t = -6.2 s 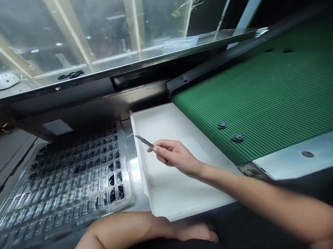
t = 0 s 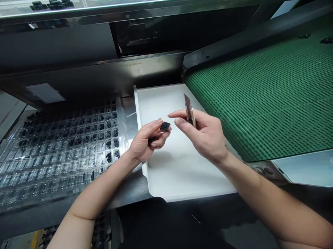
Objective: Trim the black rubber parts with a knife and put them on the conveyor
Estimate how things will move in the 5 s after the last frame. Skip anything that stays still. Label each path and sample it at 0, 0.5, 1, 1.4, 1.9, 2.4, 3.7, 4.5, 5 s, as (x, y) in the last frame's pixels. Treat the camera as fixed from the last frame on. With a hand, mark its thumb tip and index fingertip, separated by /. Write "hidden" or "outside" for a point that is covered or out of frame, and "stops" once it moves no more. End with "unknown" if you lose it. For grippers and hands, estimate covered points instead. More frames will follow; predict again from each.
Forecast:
utility knife: (191, 115) (191, 113) (187, 118) (190, 114) (181, 116) (177, 126) stops
small black rubber part: (165, 127) (170, 124) (168, 124) (165, 122) (161, 120) stops
left hand: (164, 118)/(169, 130) (164, 125)/(167, 117) (171, 129)/(170, 118) (165, 122)/(166, 117) (161, 119)/(163, 118) (161, 119)/(163, 116) (160, 119)/(165, 119) stops
right hand: (175, 119)/(170, 117) (171, 124)/(172, 121) (170, 123)/(173, 123) (190, 105)/(178, 120) (181, 117)/(175, 118) (172, 126)/(179, 133) (172, 128)/(181, 133) stops

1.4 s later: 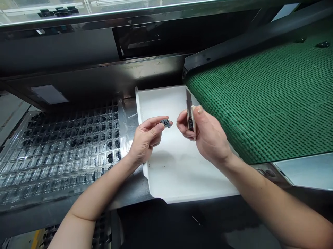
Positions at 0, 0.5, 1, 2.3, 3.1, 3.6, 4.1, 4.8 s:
utility knife: (190, 116) (181, 118) (178, 127) (177, 129) (177, 129) (177, 128) (182, 125) (183, 128)
right hand: (191, 107)/(178, 122) (182, 119)/(176, 120) (172, 127)/(180, 134) (172, 129)/(181, 135) (173, 129)/(182, 135) (173, 129)/(183, 135) (178, 125)/(188, 132) (174, 128)/(170, 112)

